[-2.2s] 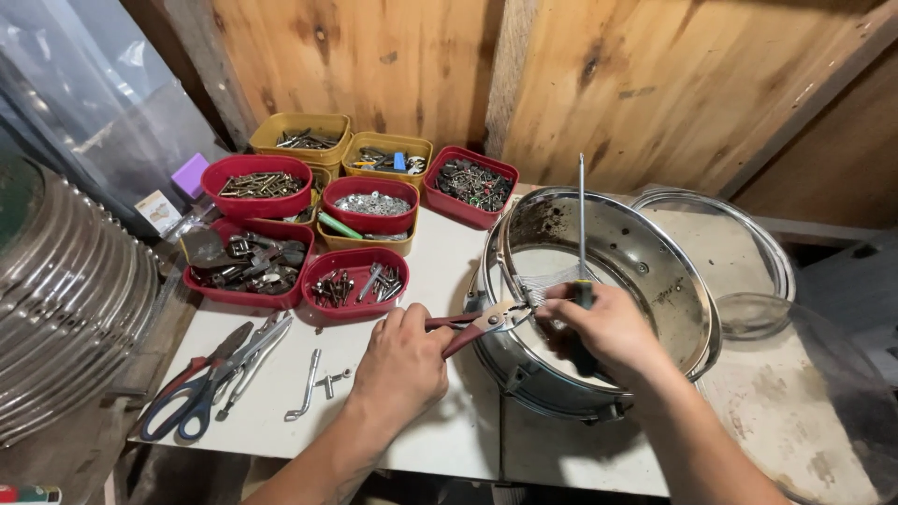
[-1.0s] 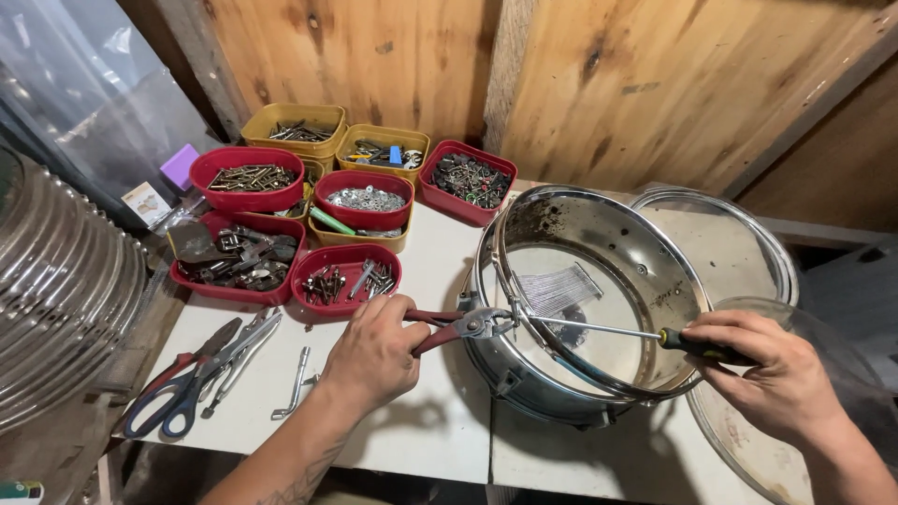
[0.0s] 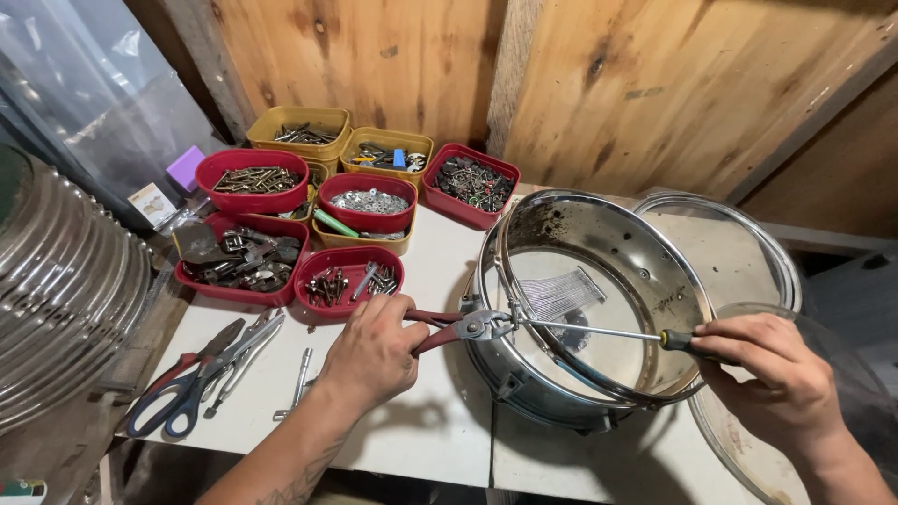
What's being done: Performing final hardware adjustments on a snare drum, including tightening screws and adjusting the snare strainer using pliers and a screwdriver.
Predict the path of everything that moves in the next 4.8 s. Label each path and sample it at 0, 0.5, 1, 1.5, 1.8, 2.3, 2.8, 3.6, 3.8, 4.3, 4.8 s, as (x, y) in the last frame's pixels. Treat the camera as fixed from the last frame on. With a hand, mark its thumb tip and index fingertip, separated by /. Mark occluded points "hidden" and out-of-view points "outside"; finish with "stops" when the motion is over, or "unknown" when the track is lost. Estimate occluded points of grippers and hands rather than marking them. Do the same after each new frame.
red-handled pliers: (453, 328) (452, 327) (448, 322) (448, 324) (447, 324) (444, 330) (441, 329) (440, 332) (438, 332) (441, 337) (438, 344)
black and yellow screwdriver: (657, 338) (662, 336) (657, 331) (657, 328) (653, 325) (650, 327) (643, 330) (641, 332) (636, 330) (636, 332) (628, 333)
left hand: (395, 347)/(414, 336) (395, 338)/(414, 334) (393, 335)/(409, 329) (395, 335)/(412, 329) (391, 332)/(409, 329) (391, 337)/(406, 333) (386, 335)/(402, 331) (390, 334)/(398, 336) (385, 337)/(396, 336) (388, 339)/(398, 340) (389, 348)/(399, 349)
right hand: (693, 351)/(694, 344) (701, 346)/(708, 346) (698, 356)/(700, 327) (703, 349)/(703, 319) (695, 349)/(698, 321) (693, 341)/(692, 315) (688, 339)/(678, 320) (686, 350)/(680, 319) (682, 345)/(674, 318) (680, 354)/(679, 325) (675, 340)/(666, 317)

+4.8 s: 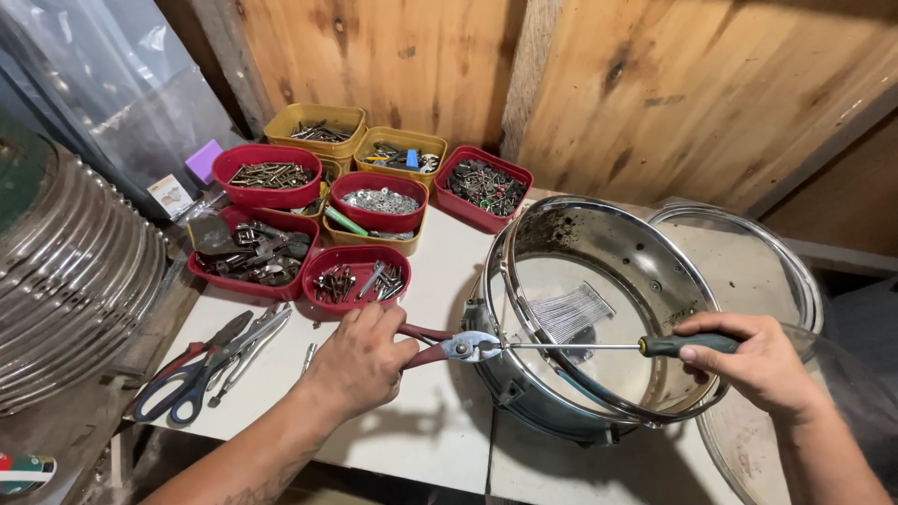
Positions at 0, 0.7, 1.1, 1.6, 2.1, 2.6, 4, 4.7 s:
red-handled pliers: (441, 346) (441, 344) (445, 344) (457, 346) (464, 353) (460, 353) (461, 357) (456, 350)
black and yellow screwdriver: (636, 346) (635, 346) (637, 339) (646, 309) (655, 309) (646, 310) (653, 304) (716, 376)
left hand: (390, 348)/(401, 350) (389, 355)/(402, 349) (394, 360)/(407, 353) (402, 372)/(417, 362) (409, 379)/(423, 371) (406, 380)/(418, 373) (408, 382)/(420, 376) (407, 381)/(423, 366)
right hand: (684, 357)/(676, 332) (686, 354)/(693, 337) (707, 342)/(710, 315) (737, 290)/(731, 264) (752, 269)/(743, 279) (744, 261)/(729, 280) (751, 271)/(744, 260) (811, 312)/(806, 305)

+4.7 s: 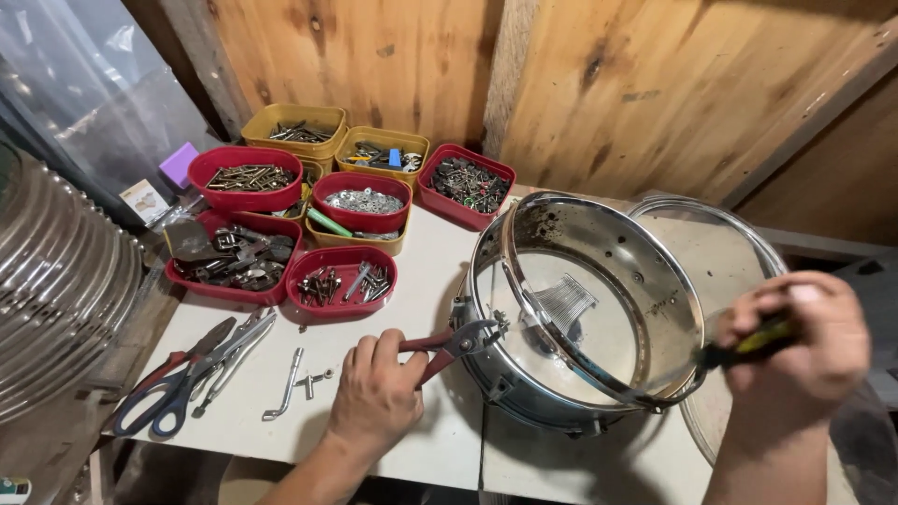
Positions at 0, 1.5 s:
red-handled pliers: (445, 346) (399, 393)
black and yellow screwdriver: (697, 361) (542, 434)
left hand: (397, 379)/(412, 363) (379, 437)/(387, 410)
right hand: (784, 295)/(779, 289) (511, 371)/(509, 337)

